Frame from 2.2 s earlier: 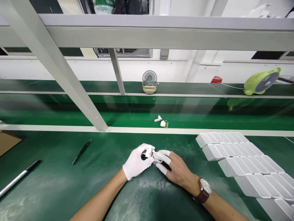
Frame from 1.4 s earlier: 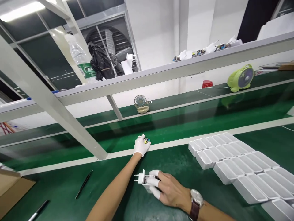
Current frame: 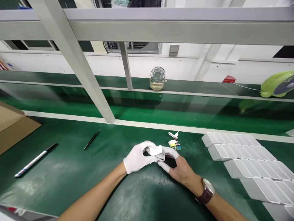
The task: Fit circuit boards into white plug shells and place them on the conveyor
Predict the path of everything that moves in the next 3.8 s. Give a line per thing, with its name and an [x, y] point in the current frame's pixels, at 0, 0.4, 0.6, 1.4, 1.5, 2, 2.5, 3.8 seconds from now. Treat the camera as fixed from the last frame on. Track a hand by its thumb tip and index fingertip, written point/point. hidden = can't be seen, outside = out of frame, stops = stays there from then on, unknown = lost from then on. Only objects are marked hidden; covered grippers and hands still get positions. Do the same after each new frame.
white plug charger with fitted board: [158, 154] [155, 146] [156, 145] [159, 142] [160, 144] [163, 151] [159, 149] [152, 109]
left hand: [158, 160]/[157, 149] [156, 161]/[155, 149] [155, 162]/[157, 145] [155, 164]/[158, 143] [156, 164]/[158, 143] [162, 171]/[160, 146] [159, 165]/[160, 144] [147, 117]/[142, 112]
right hand: [162, 163]/[160, 151] [163, 164]/[160, 155] [164, 165]/[160, 157] [163, 168]/[159, 158] [163, 168]/[156, 160] [167, 154]/[163, 154] [164, 159]/[162, 152] [156, 179]/[156, 176]

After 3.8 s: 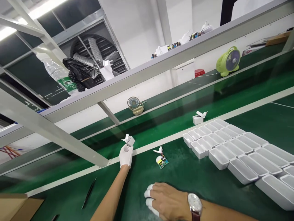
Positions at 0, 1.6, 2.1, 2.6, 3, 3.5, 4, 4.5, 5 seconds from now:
white plug charger with fitted board: [130, 141] [42, 184] stops
circuit board with white pronged cap: [162, 161] [154, 170] [154, 170] [155, 171] [156, 171] [157, 173] [149, 179] [149, 181] [148, 182]
white plug shell: [187, 139] [187, 139] [187, 139] [180, 146] [139, 165] [145, 170] [150, 180] [150, 183] [151, 184]
left hand: [133, 148]/[129, 145] [146, 159]/[145, 153] [186, 156]/[191, 148] [179, 153]/[179, 154] [138, 168]/[138, 170] [146, 179]/[139, 163] [145, 185]/[144, 170] [146, 187]/[146, 171] [148, 188]/[148, 174]
right hand: [151, 213]/[152, 209] [158, 178]/[153, 164] unknown

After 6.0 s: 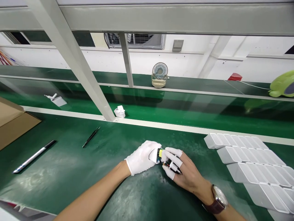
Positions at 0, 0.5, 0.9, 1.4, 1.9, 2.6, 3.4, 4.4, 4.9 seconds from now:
circuit board with white pronged cap: [162, 155] [161, 155] [161, 155] [161, 155] [161, 156] [161, 155] [162, 155] [164, 158] [157, 148]
white plug shell: [154, 155] [154, 155] [153, 155] [154, 154] [154, 155] [155, 155] [155, 155] [157, 156] [160, 154]
left hand: [156, 158]/[161, 147] [158, 159]/[160, 148] [159, 160]/[160, 149] [159, 159]/[159, 154] [159, 160]/[161, 148] [158, 160]/[161, 148] [158, 160]/[161, 147] [159, 164]/[164, 148] [159, 157]/[157, 137]
right hand: [169, 165]/[166, 153] [168, 165]/[166, 154] [168, 165]/[167, 153] [168, 165]/[167, 152] [169, 165]/[168, 153] [169, 165]/[166, 153] [169, 166]/[167, 153] [169, 168]/[169, 148] [167, 163]/[160, 152]

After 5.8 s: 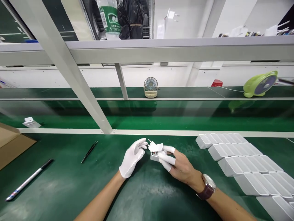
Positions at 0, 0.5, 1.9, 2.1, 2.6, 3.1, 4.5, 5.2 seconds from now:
circuit board with white pronged cap: [155, 149] [154, 155] [157, 159] [155, 161] [155, 160] [155, 159] [164, 147] [162, 149]
white plug shell: [156, 157] [157, 162] [161, 161] [161, 163] [161, 164] [160, 164] [164, 155] [164, 157]
left hand: [144, 150]/[146, 139] [153, 154]/[152, 149] [154, 152]/[154, 153] [153, 153]/[153, 155] [151, 151]/[151, 155] [151, 150]/[151, 155] [160, 168]/[157, 153] [85, 163]/[85, 165]
right hand: [163, 163]/[157, 157] [161, 166]/[159, 155] [164, 167]/[161, 155] [164, 168]/[162, 155] [162, 169]/[159, 157] [163, 168]/[158, 160] [167, 159]/[168, 149] [165, 180]/[161, 172]

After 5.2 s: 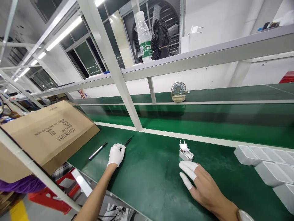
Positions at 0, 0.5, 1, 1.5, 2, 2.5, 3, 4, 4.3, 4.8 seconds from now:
circuit board with white pronged cap: [184, 148] [184, 148] [185, 141] [180, 142] [175, 142] [170, 143] [175, 149] [170, 147] stops
white plug shell: [186, 156] [186, 156] [187, 148] [172, 151] [173, 155] [177, 153] [180, 160] stops
black tweezers: [127, 142] [181, 165] [213, 148] [203, 161] [198, 165] [204, 165] [198, 167] [193, 175] [193, 176] [194, 173]
left hand: [126, 145]/[125, 147] [176, 156]/[179, 161] [196, 152]/[189, 144] [170, 140]/[175, 143] [171, 143]/[175, 147] [176, 144]/[179, 144] [187, 154]/[185, 152] [176, 146]/[179, 150] stops
right hand: [186, 175]/[181, 164] [188, 170]/[182, 164] [210, 149]/[210, 140] [196, 157]/[195, 154] [191, 165]/[188, 158] [195, 163]/[192, 159] [194, 167]/[192, 161] [189, 174]/[183, 164] [189, 174]/[182, 164] [186, 171]/[182, 163]

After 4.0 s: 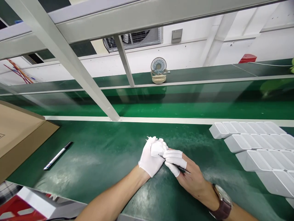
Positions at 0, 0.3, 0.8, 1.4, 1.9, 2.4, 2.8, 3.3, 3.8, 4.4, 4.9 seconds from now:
black tweezers: [175, 165] [175, 165] [176, 161] [180, 157] [182, 158] [180, 159] [177, 161] [177, 165] [174, 167] [173, 163] [181, 161]
right hand: [171, 166]/[165, 159] [171, 166]/[164, 159] [168, 164]/[164, 157] [172, 160]/[171, 154] [175, 159]/[173, 154] [173, 160]/[170, 156] [172, 162]/[168, 157] [171, 165]/[165, 161] [171, 167]/[163, 163] [169, 163]/[164, 161] [173, 161]/[171, 157]

